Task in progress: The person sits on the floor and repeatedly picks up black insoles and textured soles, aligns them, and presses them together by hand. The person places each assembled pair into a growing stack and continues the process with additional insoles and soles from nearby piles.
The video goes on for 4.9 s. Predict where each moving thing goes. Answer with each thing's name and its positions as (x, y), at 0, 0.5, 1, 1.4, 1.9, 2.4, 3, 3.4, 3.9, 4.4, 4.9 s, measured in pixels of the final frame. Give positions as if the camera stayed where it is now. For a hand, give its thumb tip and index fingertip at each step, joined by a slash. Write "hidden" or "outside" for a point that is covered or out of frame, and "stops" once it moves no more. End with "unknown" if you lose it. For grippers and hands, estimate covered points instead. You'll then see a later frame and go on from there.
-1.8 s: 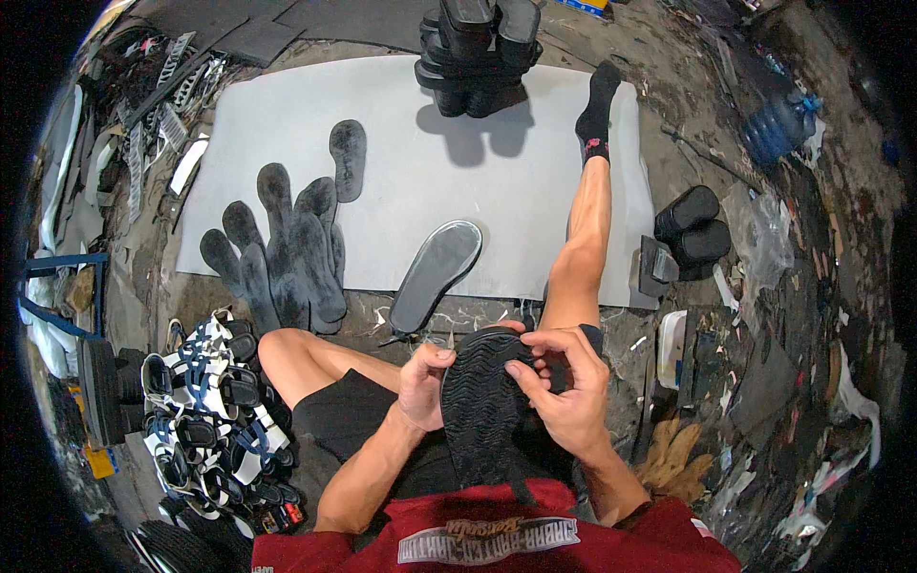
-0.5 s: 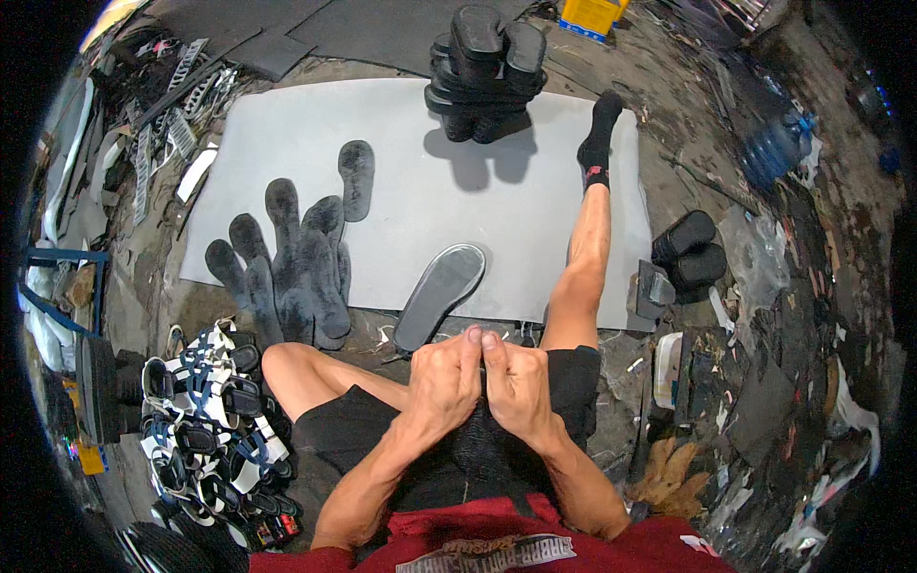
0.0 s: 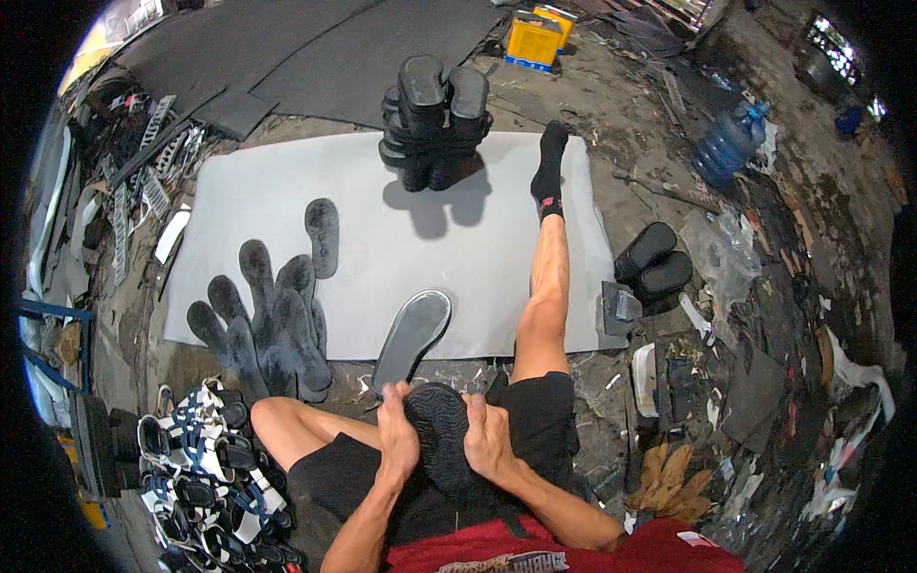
black assembled sole with wavy tread: (443, 437) (442, 417) (424, 349) (422, 338) (410, 353) (500, 46) (467, 88) stops
thin black textured sole: (322, 236) (322, 236) (322, 236) (322, 236) (322, 236) (322, 236) (315, 235) (401, 268) (440, 443) (531, 399) (490, 373)
thick black insole with glossy rim: (411, 341) (411, 341) (411, 341) (411, 341) (411, 341) (411, 341) (411, 341) (411, 341) (411, 341) (408, 339) (321, 414)
left hand: (383, 389)/(417, 400) (389, 398)/(408, 395) (398, 393)/(416, 401) (398, 394)/(400, 396) (390, 373)/(413, 374) (409, 375)/(410, 370) (334, 265)/(299, 246) (406, 304)/(401, 284) (434, 388)/(431, 358) (406, 382)/(369, 351) (264, 394)/(266, 326)
right hand: (474, 396)/(463, 411) (479, 411)/(470, 426) (466, 389)/(463, 403) (451, 389)/(452, 397) (443, 404)/(440, 383) (475, 85)/(507, 65) (480, 360)/(476, 349) (502, 369)/(477, 381) (492, 425)/(419, 454) (586, 389)/(493, 389) (494, 375)/(473, 366)

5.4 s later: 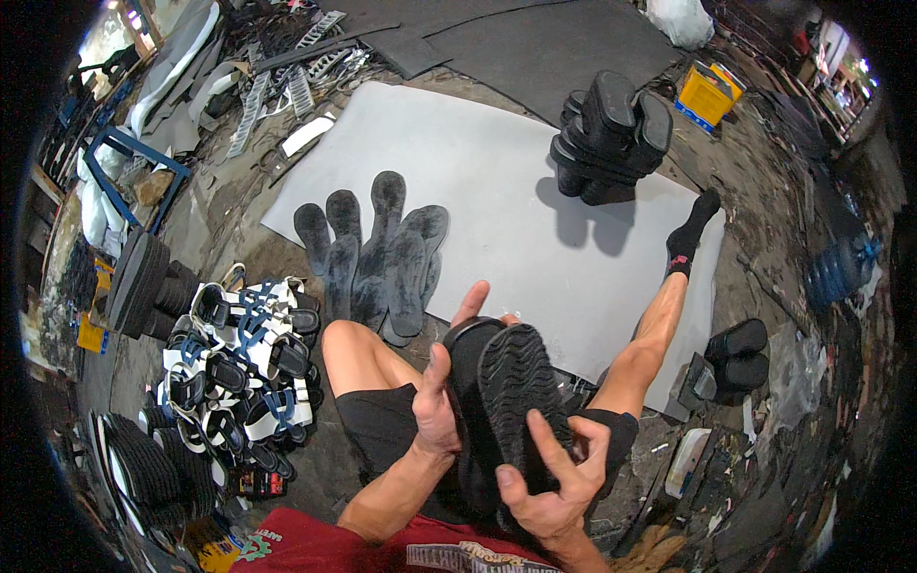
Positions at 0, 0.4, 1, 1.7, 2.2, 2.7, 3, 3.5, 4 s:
thin black textured sole: (521, 415) (504, 414) (502, 414) (512, 390) (584, 434) (579, 437) (573, 442) (552, 453) (548, 450)
thick black insole with glossy rim: (473, 394) (489, 416) (490, 419) (511, 399) (575, 423) (570, 427) (563, 434) (544, 451) (540, 452)
left hand: (424, 342)/(477, 286) (444, 350)/(493, 293) (463, 354)/(505, 306) (409, 357)/(468, 323) (537, 416)/(577, 453) (525, 432)/(565, 471) (524, 430)/(569, 462) (540, 392)/(586, 421) (530, 387)/(581, 394)
right hand: (497, 471)/(536, 417) (484, 463)/(518, 414) (485, 459)/(516, 409) (598, 418)/(601, 399) (653, 385)/(647, 386) (635, 385)/(639, 375) (603, 404)/(608, 390) (576, 414)/(589, 400) (575, 420)/(590, 401)

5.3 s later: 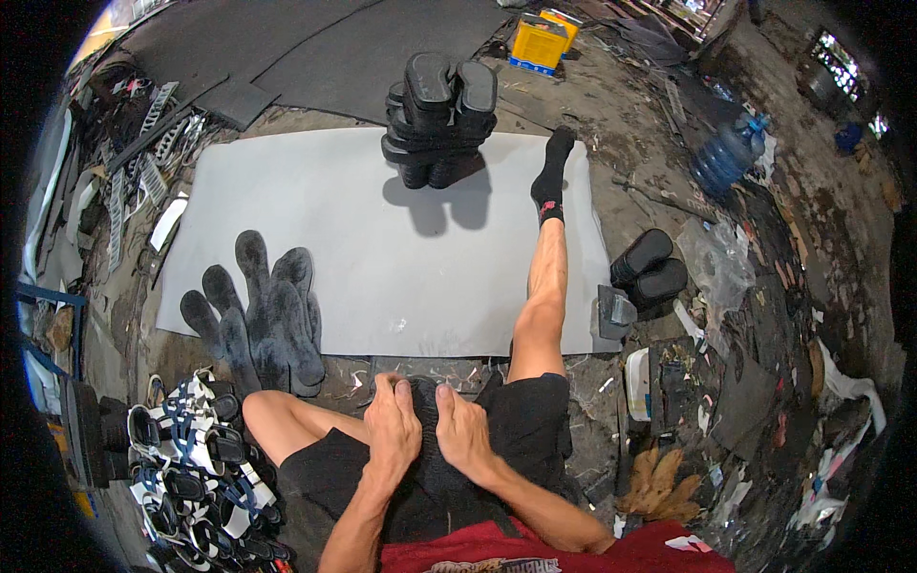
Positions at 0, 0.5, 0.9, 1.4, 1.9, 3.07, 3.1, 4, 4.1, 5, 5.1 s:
thin black textured sole: (427, 441) (434, 435) (438, 430) (427, 352) (418, 351) hidden hidden hidden hidden hidden hidden
thick black insole with glossy rim: (427, 441) (434, 435) (438, 431) (427, 352) (418, 351) (475, 83) stops
thick black insole with glossy rim: (658, 282) (658, 282) (658, 282) (658, 282) (658, 282) (658, 282) (658, 282) (679, 285) (692, 284) (432, 294) (432, 294)
left hand: (400, 380)/(406, 393) (396, 407)/(405, 408) (411, 430)/(413, 425) (406, 405)/(403, 394) (382, 396)/(402, 398) (417, 419)/(411, 414) (417, 419)/(411, 414) (405, 410)/(402, 409) (413, 406)/(410, 405) (323, 361)/(289, 368) (325, 358)/(289, 364)
right hand: (445, 383)/(440, 391) (458, 397)/(450, 415) (460, 422)/(457, 424) (462, 378)/(456, 405) (453, 381)/(450, 400) (503, 136)/(517, 120) (519, 158)/(534, 140) (671, 276)/(678, 311) (690, 274)/(693, 319) (471, 308)/(481, 292) (481, 306)/(488, 293)

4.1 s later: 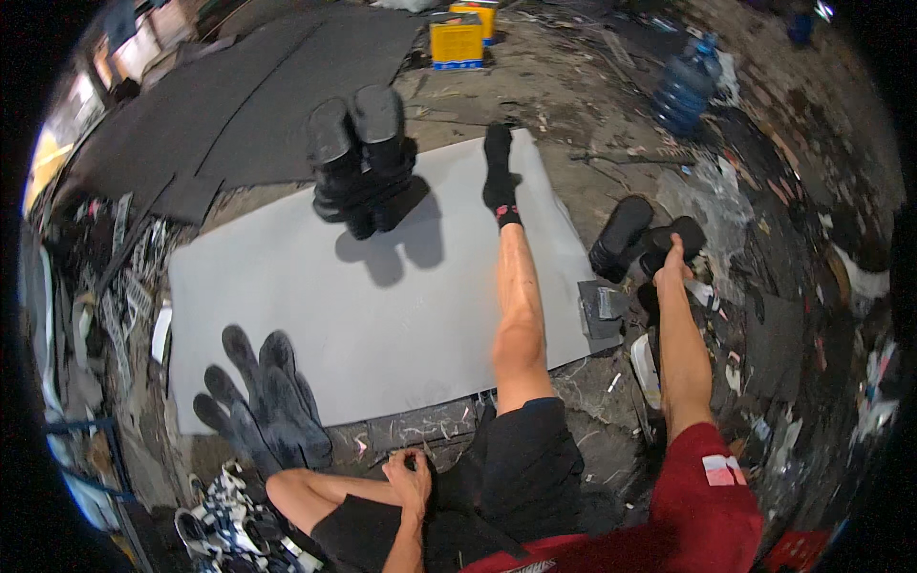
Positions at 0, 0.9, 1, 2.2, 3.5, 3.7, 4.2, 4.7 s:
thick black insole with glossy rim: (673, 241) (397, 348) (397, 348) (390, 349) (369, 487) (366, 495) (383, 502) (386, 501)
thin black textured sole: (294, 415) (286, 433) (290, 423) (490, 445) (454, 454) (396, 481) (333, 527) (335, 526)
left hand: (418, 455)/(416, 455) (325, 435)/(297, 451) (327, 431)/(297, 445) (423, 397)/(371, 386) (268, 478)/(286, 424) (270, 490)/(287, 427) (292, 500)/(316, 427) (295, 495)/(321, 425)
right hand: (669, 230)/(686, 274) (437, 352)/(444, 331) (445, 347)/(451, 331) (536, 425)/(483, 426) (506, 420)/(449, 417) (459, 503)/(437, 463) (410, 554)/(398, 514) (408, 548)/(388, 513)

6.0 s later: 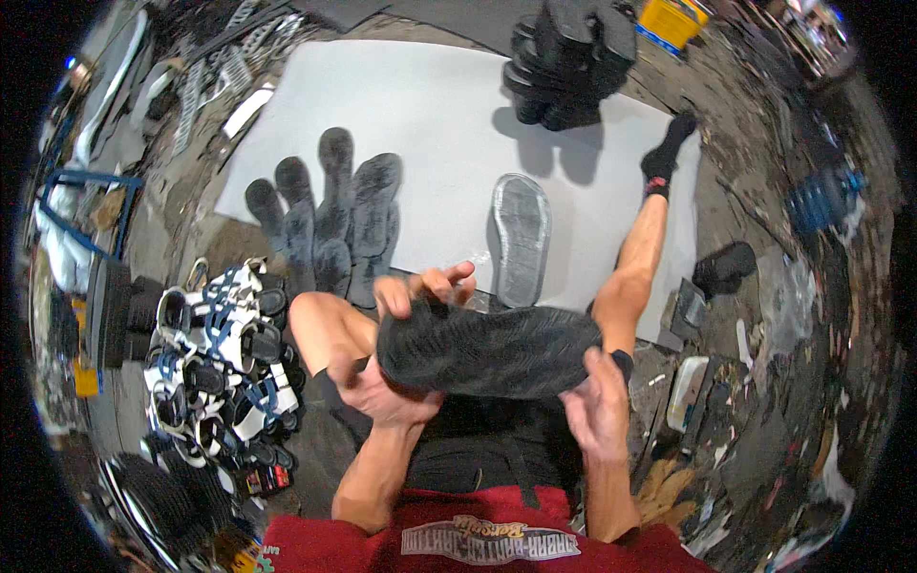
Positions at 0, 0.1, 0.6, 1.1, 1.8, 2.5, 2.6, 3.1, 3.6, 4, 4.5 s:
thick black insole with glossy rim: (490, 358) (543, 352) (570, 379) (559, 388) (529, 402) (522, 401) (511, 398) (508, 408) (510, 411) (505, 396) (492, 369)
thin black textured sole: (490, 351) (545, 359) (581, 394) (568, 399) (530, 406) (519, 404) (509, 401) (507, 408) (509, 411) (503, 396) (490, 369)
left hand: (331, 351)/(403, 299) (393, 345)/(475, 321) (534, 390)/(573, 435) (515, 407)/(558, 417) (508, 322)/(556, 325) (508, 350)/(528, 323) (497, 332)/(507, 317) (487, 309)/(477, 343) (490, 307)/(495, 333) (452, 308)/(474, 317) (450, 347)/(450, 345)
right hand: (595, 352)/(586, 339) (640, 335)/(633, 327) (640, 330)/(642, 326) (600, 351)/(611, 338) (558, 365)/(572, 350) (529, 366)/(565, 342) (517, 367)/(557, 342) (528, 330)/(524, 360) (516, 329)/(520, 351) (536, 337)/(524, 354) (516, 372)/(521, 368)

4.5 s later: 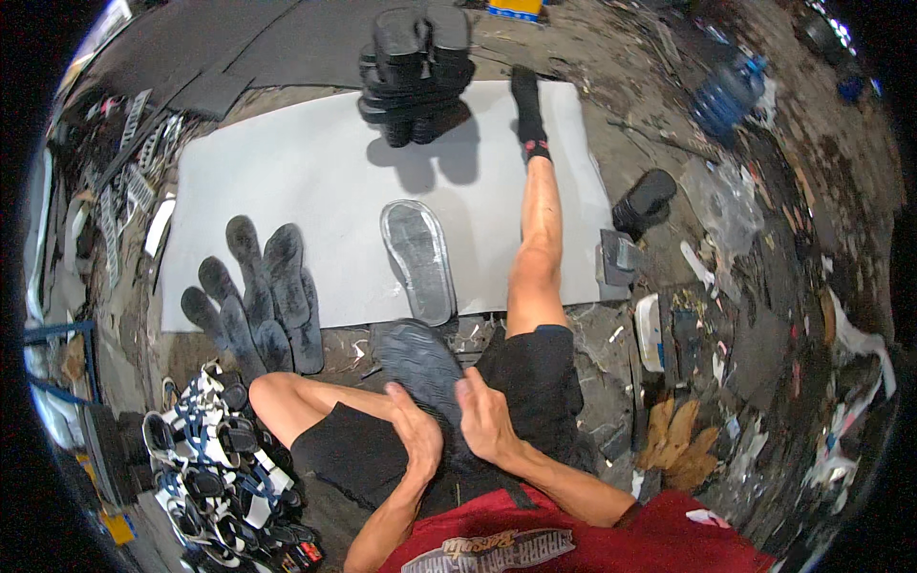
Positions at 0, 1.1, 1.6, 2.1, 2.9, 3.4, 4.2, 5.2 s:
thick black insole with glossy rim: (431, 390) (726, 289) (604, 261) (440, 15) (412, 18) (420, 14) stops
thin black textured sole: (431, 390) (720, 282) (600, 261) (438, 26) (412, 24) (420, 23) stops
thin black textured sole: (287, 272) (287, 272) (287, 272) (287, 272) (287, 272) (284, 280) (341, 300) (497, 393)
left hand: (392, 382)/(399, 379) (390, 377)/(399, 368) (421, 372)/(419, 376) (412, 386)/(408, 392) (401, 386)/(402, 391) (313, 308)/(280, 311) (340, 305)/(316, 278) (437, 312)/(393, 289)
right hand: (458, 384)/(465, 377) (671, 307)/(691, 279) (614, 262)/(620, 249) (490, 51)/(482, 14) (439, 25)/(429, 10) (467, 364)/(460, 355) (494, 332)/(506, 297) (522, 376)/(469, 384)

